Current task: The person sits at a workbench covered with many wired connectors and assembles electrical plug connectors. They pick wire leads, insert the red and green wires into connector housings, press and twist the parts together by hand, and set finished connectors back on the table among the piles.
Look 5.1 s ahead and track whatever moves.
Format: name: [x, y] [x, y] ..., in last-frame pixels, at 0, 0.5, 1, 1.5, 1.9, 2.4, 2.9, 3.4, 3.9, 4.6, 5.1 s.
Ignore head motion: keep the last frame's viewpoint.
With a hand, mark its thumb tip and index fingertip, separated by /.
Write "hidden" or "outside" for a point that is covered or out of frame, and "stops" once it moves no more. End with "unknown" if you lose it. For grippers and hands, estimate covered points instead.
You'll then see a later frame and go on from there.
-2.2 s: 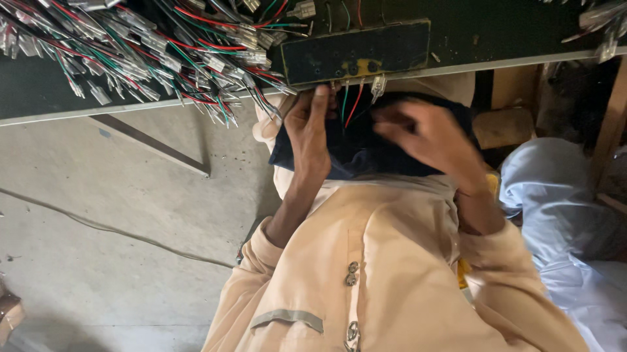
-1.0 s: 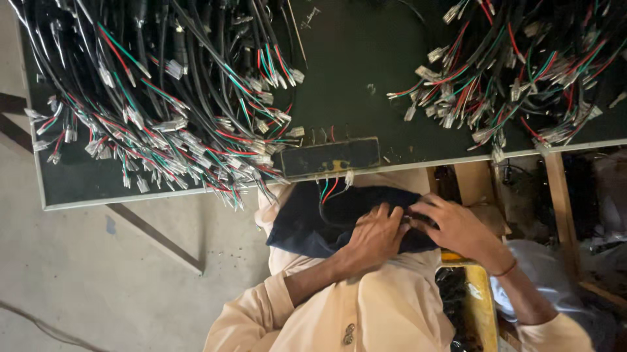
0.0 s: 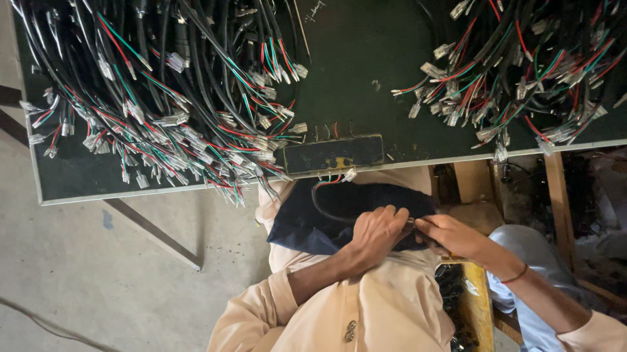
black cable with cylindrical switch and colored leads: [347, 221] [347, 221] [348, 225] [346, 222] [345, 224] [345, 224] [346, 225] [345, 227] [343, 229] [346, 234] [347, 233]
small metal key: hidden [440, 215] [433, 231] [421, 228] [418, 224] [415, 222] [417, 228] [418, 225] [419, 230] [428, 239] [428, 237]
left hand: [409, 228]/[398, 222] [418, 224]/[401, 222] [421, 232]/[403, 229] [416, 229]/[402, 225] [411, 235]/[400, 225] [411, 234]/[401, 225] [411, 239]/[401, 228] [410, 238]/[402, 227] [411, 235]/[404, 228] [419, 243]/[408, 235] [419, 244]/[408, 234]
right hand: [408, 221]/[412, 232] [454, 230]/[449, 220] [445, 239]/[457, 237] [430, 239]/[437, 230] [419, 232]/[425, 225] [417, 229]/[424, 237] [421, 236]/[429, 231] [420, 233]/[431, 237] [422, 232]/[427, 244] [432, 242]/[438, 250] [428, 245]/[441, 242]

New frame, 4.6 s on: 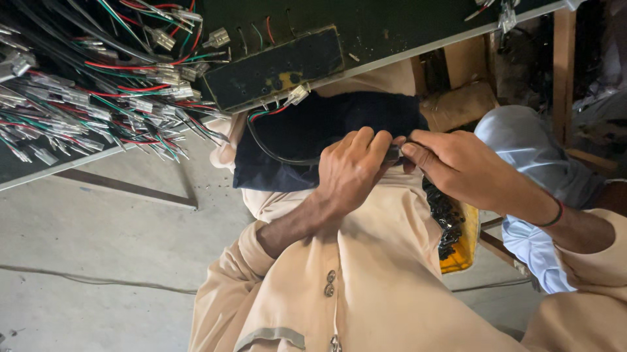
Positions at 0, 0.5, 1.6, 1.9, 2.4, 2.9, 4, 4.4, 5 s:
black cable with cylindrical switch and colored leads: [312, 162] [312, 161] [312, 168] [313, 165] [316, 166] [308, 159] [271, 167] [334, 193] [288, 192]
small metal key: [405, 150] [404, 148] [405, 157] [407, 156] [414, 166] [427, 156] [352, 116] hidden hidden
left hand: [394, 156]/[381, 150] [395, 157]/[380, 149] [396, 154]/[383, 153] [398, 162]/[386, 152] [403, 170]/[393, 157] [394, 156]/[379, 152] [333, 140]/[328, 131] [366, 187]/[362, 164] [371, 168]/[357, 151]
right hand: [408, 154]/[416, 159] [404, 159]/[418, 151] [406, 157]/[411, 183] [406, 155]/[414, 154] [424, 179]/[433, 162] [459, 157]/[455, 144] [337, 129]/[354, 126] [401, 201]/[389, 191] [394, 172]/[378, 156]

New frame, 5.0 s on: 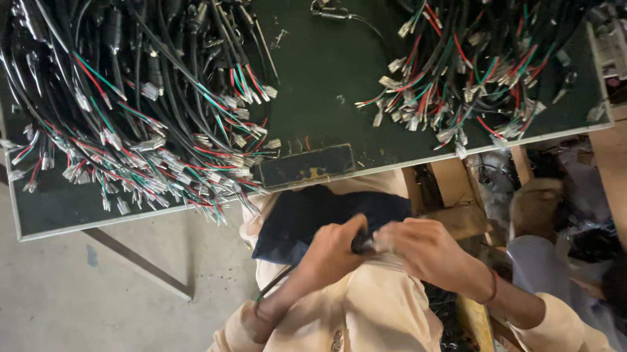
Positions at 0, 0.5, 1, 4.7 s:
black cable with cylindrical switch and colored leads: [299, 264] [343, 249] [332, 245] hidden
left hand: [372, 252]/[360, 236] [389, 244]/[393, 224] [379, 269]/[401, 231] [323, 279]/[336, 258]
right hand: [392, 253]/[377, 236] [451, 254]/[443, 224] [460, 264]/[449, 247] unknown

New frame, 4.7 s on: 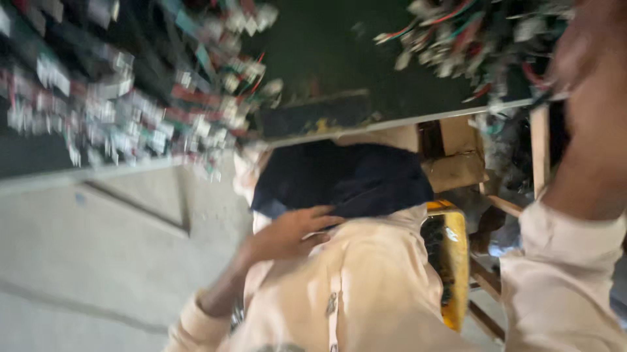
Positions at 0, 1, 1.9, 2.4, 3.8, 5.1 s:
black cable with colored leads and clear terminals: hidden [371, 195] [344, 194] [349, 197] [337, 188] [334, 179]
left hand: [329, 238]/[343, 217] [375, 201]/[383, 198] [338, 183]/[347, 195] [360, 198]/[360, 192] [334, 180]/[329, 171] [331, 178]/[332, 172]

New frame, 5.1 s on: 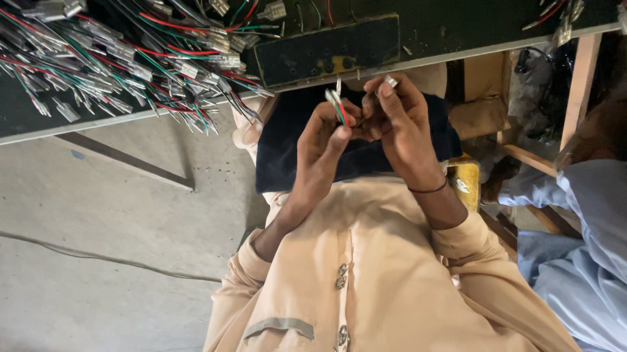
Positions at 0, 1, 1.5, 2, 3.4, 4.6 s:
left hand: [348, 128]/[349, 121] [339, 119]/[343, 117] [331, 106]/[334, 108] [339, 109]/[340, 112] [343, 99]/[343, 99] [324, 100]/[329, 96]
right hand: [386, 87]/[368, 91] [364, 79]/[357, 93] [362, 75]/[353, 86] [358, 98]/[347, 103] [361, 78]/[352, 90] [344, 86]/[340, 89]

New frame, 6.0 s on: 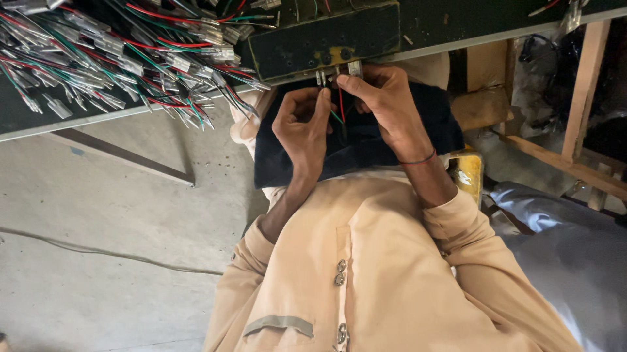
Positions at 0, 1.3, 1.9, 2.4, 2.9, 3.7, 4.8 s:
black cable with colored leads and clear terminals: [344, 128] [342, 130] [337, 129] [345, 129] [340, 126] [339, 126] [335, 109]
left hand: [324, 91]/[321, 94] [322, 89]/[322, 89] [320, 89]/[318, 89] [330, 85]/[326, 84] [321, 82]/[320, 86] [315, 87]/[315, 89] [313, 55]/[318, 62]
right hand: [343, 80]/[340, 81] [339, 77]/[334, 85] [330, 79]/[328, 85] [328, 73]/[326, 79] [327, 74]/[322, 81] [323, 79]/[325, 85] [330, 97]/[312, 92]

